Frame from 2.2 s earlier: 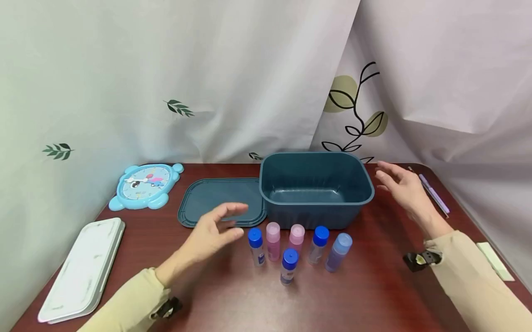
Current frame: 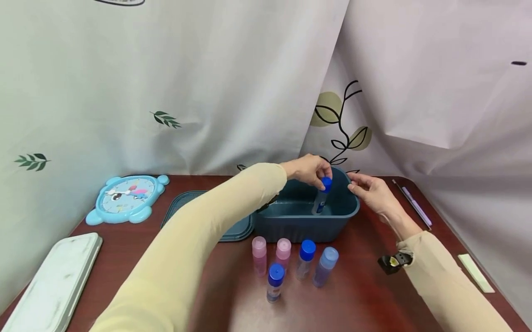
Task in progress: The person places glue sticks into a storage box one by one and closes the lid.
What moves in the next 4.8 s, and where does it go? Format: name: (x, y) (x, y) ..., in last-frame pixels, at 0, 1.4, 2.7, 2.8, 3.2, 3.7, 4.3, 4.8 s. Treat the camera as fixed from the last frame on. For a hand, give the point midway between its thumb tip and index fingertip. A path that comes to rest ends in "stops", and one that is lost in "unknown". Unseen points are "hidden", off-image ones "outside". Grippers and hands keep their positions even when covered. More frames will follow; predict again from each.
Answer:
pink glue stick: (259, 255) (260, 255) (326, 202) (328, 204) stops
clear glue stick with blue cap: (275, 282) (275, 282) (275, 282) (275, 282) (275, 282) (275, 282) (276, 283) (270, 237)
left hand: (326, 185) (262, 246) (331, 202) (332, 205) (335, 207) (305, 221) (277, 281) (271, 213)

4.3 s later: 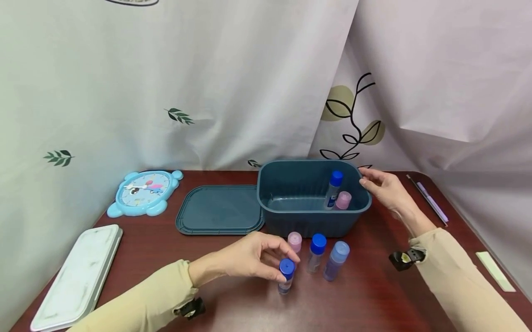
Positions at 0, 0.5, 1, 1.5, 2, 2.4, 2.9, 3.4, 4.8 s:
clear glue stick with blue cap: (286, 276) (280, 231) (309, 174) (317, 190) (320, 187) stops
pink glue stick: (294, 245) (294, 245) (294, 245) (294, 245) (294, 245) (294, 245) (293, 251) (296, 222) (322, 200)
left hand: (287, 274) (281, 208) (310, 156) (321, 180) (321, 173) (306, 202) (299, 244) (299, 202) (327, 195)

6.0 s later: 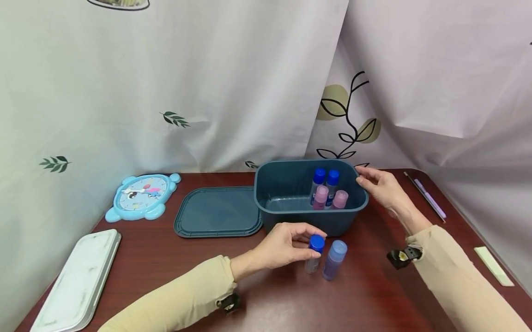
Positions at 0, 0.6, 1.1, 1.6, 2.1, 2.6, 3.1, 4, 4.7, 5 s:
clear glue stick with blue cap: (314, 254) (293, 177) (297, 188) (294, 189) (290, 184) stops
light blue glue stick: (334, 260) (334, 260) (334, 260) (334, 260) (334, 260) (334, 260) (334, 261) (296, 190) (297, 199) (297, 200)
left hand: (321, 249) (294, 154) (301, 174) (297, 178) (300, 175) (340, 246) (343, 255) (301, 181) (297, 200) (298, 198)

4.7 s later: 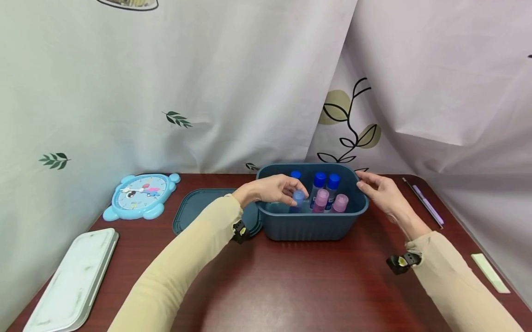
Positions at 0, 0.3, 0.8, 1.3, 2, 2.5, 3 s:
left hand: (299, 203) (299, 200) (242, 175) (178, 203) (170, 212) (169, 201) unknown

